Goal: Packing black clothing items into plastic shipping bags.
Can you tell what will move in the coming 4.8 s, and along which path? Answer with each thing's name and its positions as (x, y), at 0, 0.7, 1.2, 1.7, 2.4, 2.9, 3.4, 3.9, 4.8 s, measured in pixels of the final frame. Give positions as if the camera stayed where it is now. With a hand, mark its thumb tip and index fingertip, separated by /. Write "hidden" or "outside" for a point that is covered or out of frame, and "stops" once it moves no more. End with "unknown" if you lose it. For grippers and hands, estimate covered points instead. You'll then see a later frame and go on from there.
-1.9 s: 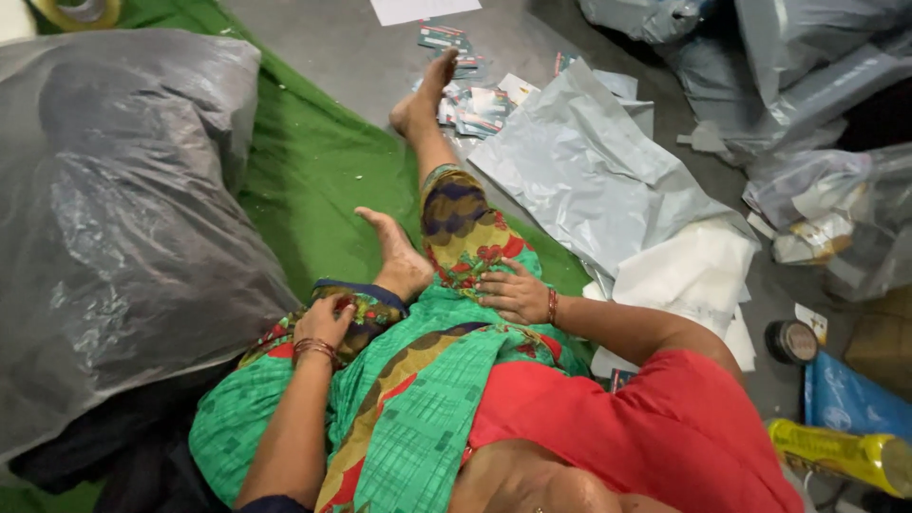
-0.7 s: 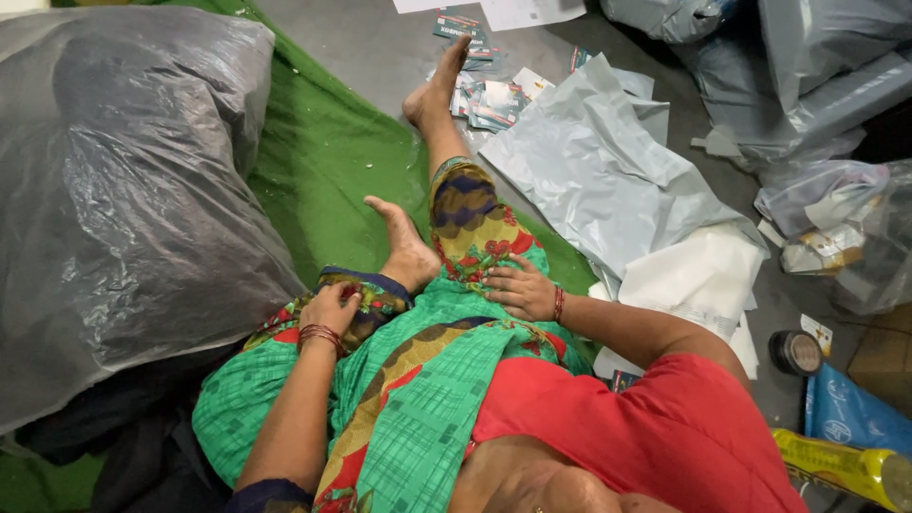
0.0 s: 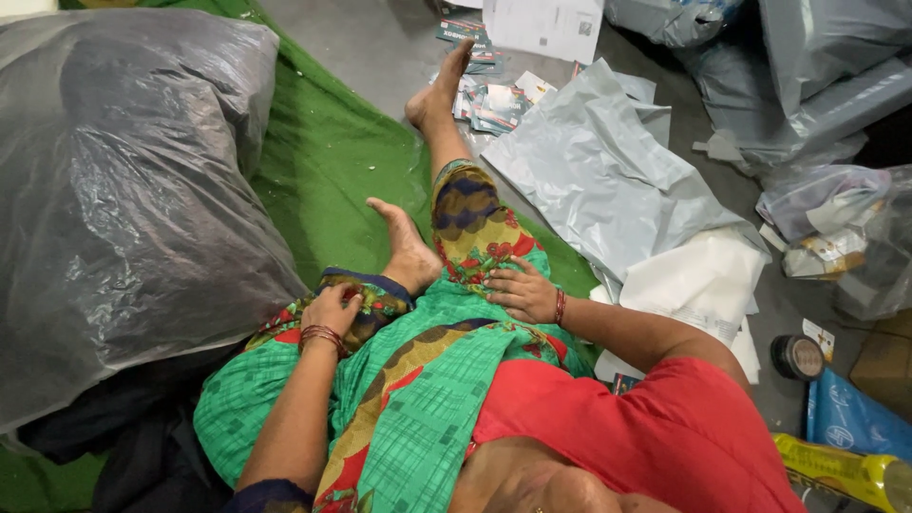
left hand: (360, 296)/(349, 285) (358, 298)/(347, 288) (357, 298)/(347, 288) (358, 297)/(347, 287) (358, 297)/(348, 288) (357, 297)/(349, 288) (358, 298)/(348, 289) (357, 298)/(348, 287) (373, 326)/(370, 311)
right hand: (504, 307)/(488, 296) (504, 308)/(487, 297) (504, 310)/(487, 298) (503, 310)/(487, 297) (501, 308)/(486, 296) (501, 307)/(485, 296) (501, 307)/(485, 296) (502, 306)/(485, 295) (448, 232)/(453, 196)

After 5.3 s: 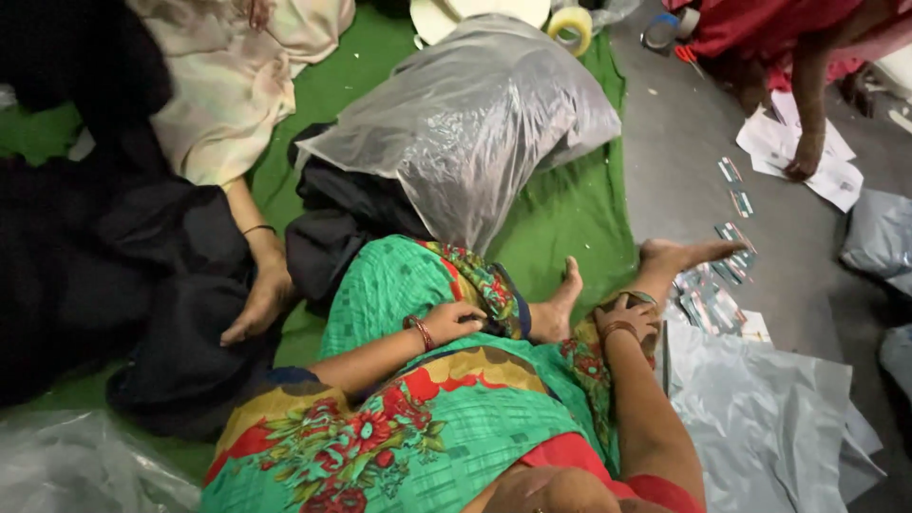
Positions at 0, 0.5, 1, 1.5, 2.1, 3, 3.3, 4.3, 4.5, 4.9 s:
right hand: (594, 307)/(627, 289) (565, 301)/(567, 303) (554, 301)/(560, 308) (543, 310)/(559, 295) (849, 234)/outside (589, 262)/(617, 247) (567, 272)/(602, 259) (568, 266)/(580, 269) (554, 263)/(576, 259) (582, 289)/(583, 261)

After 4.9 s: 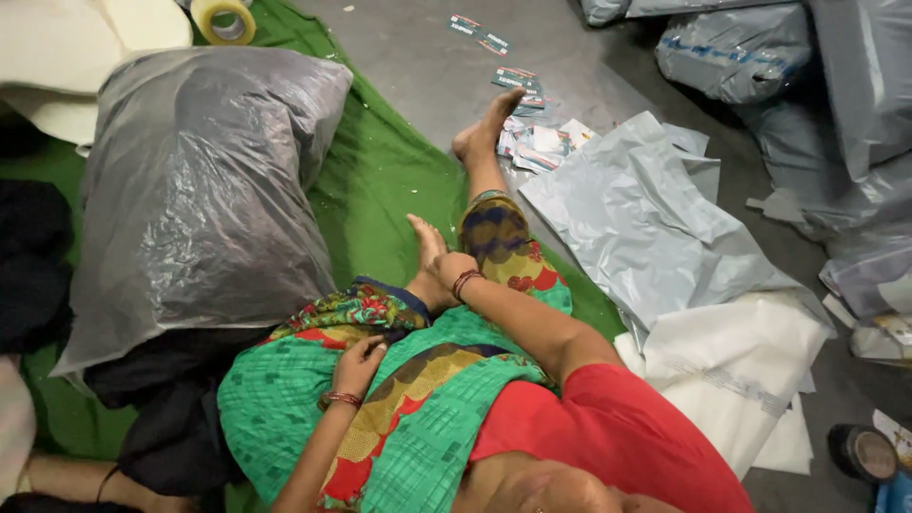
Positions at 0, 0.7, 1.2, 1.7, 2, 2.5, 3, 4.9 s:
left hand: (382, 348)/(379, 340) (382, 342)/(379, 334) (384, 337)/(380, 328) (352, 338)/(346, 326) (335, 354)/(310, 336) outside outside unknown
right hand: (450, 245)/(433, 222) (426, 249)/(437, 229) (428, 243)/(436, 243) (434, 219)/(430, 202) (435, 184)/(429, 183) (457, 174)/(451, 169) (439, 178)/(433, 167) (441, 180)/(428, 180)

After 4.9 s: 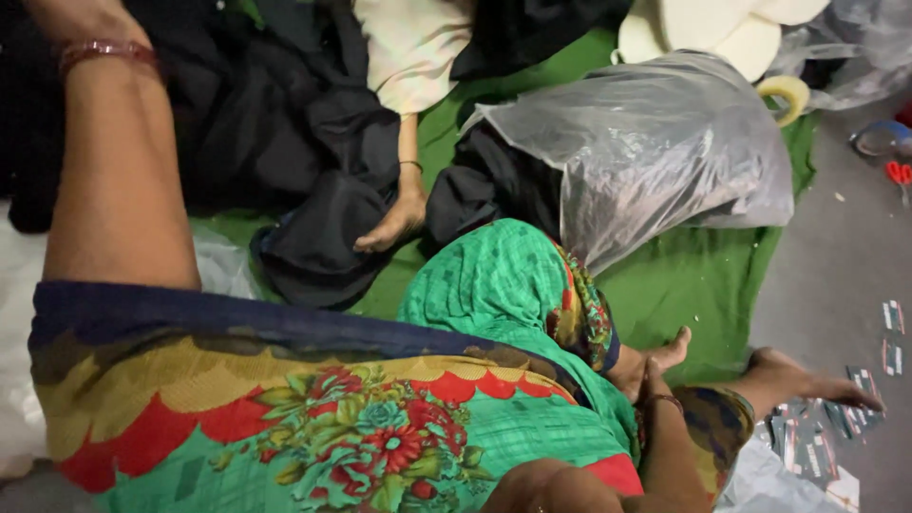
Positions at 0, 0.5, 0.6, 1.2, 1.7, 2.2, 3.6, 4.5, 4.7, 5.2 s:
light grey plastic shipping bag: (762, 484) (762, 484) (762, 484) (762, 484) (762, 484) (762, 484) (762, 484) (816, 453) (756, 431) (699, 349)
right hand: (690, 330)/(677, 314) (693, 320)/(683, 314) (693, 322)/(684, 314) (649, 351)/(660, 346) outside outside outside (574, 442)/(577, 433) (574, 453)/(577, 442) (615, 476)/(626, 466)

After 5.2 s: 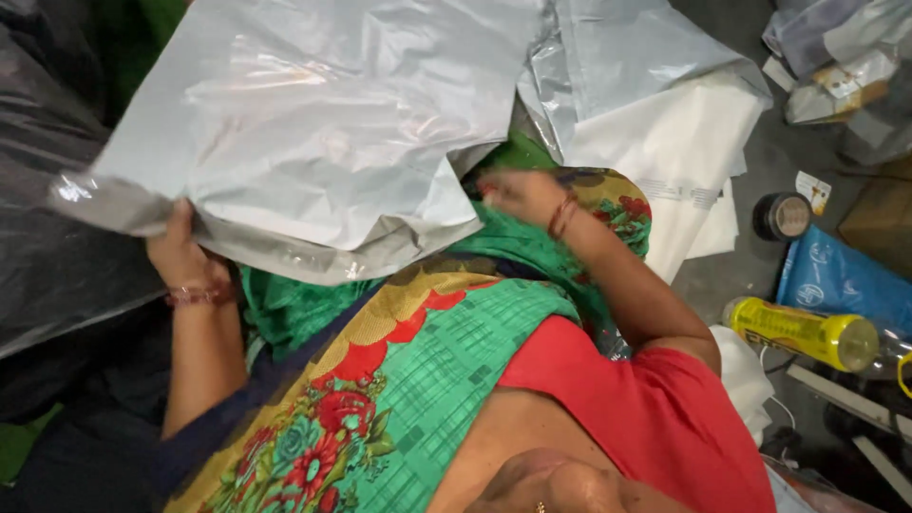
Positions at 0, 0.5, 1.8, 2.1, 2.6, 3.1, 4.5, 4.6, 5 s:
light grey plastic shipping bag: (321, 121) (339, 105) (388, 84) (306, 133) (380, 148) stops
black contoured fabric cushion: hidden hidden hidden hidden outside outside outside outside (50, 222)
left hand: (193, 201)/(186, 190) (249, 234)/(248, 231) (343, 253)/(325, 205) (258, 259)/(228, 229) outside outside outside outside outside
right hand: (490, 204)/(486, 182) (477, 134)/(486, 99) (548, 154)/(533, 144) (481, 169)/(461, 126) (373, 129)/(353, 96) (356, 136)/(336, 105) outside unknown

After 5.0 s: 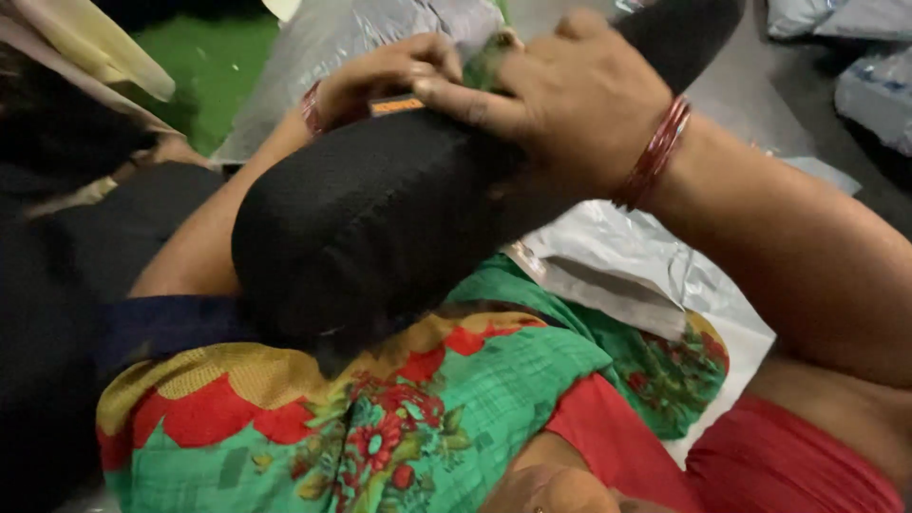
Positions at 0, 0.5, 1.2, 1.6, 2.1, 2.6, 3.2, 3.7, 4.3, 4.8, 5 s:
light grey plastic shipping bag: (634, 256) (634, 256) (634, 256) (634, 256) (549, 193) (546, 178) (492, 198) (488, 194) (518, 148) (592, 163) (602, 151)
black contoured fabric cushion: (456, 178) (513, 110) (601, 159) (650, 163) (677, 236) (629, 278) (622, 277) (652, 287) (633, 279) (625, 311) (628, 279)
left hand: (419, 90)/(454, 82) (336, 142)/(407, 98) (550, 137)/(553, 112) (631, 214)/(608, 131) (549, 201)/(567, 157) (498, 155)/(538, 159) (400, 263)/(393, 252) (500, 267)/(496, 260) (619, 182)/(619, 171) (682, 270)/(679, 264) (594, 232)/(600, 163)
right hand: (503, 195)/(420, 95) (732, 81)/(750, 23) (624, 182)/(666, 112) (618, 206)/(715, 132) (715, 276)/(728, 249) (650, 326)/(670, 282) (648, 326)/(669, 285) (675, 353)/(703, 305) (636, 320)/(652, 283) (627, 237)/(638, 217) (651, 215)/(670, 196)

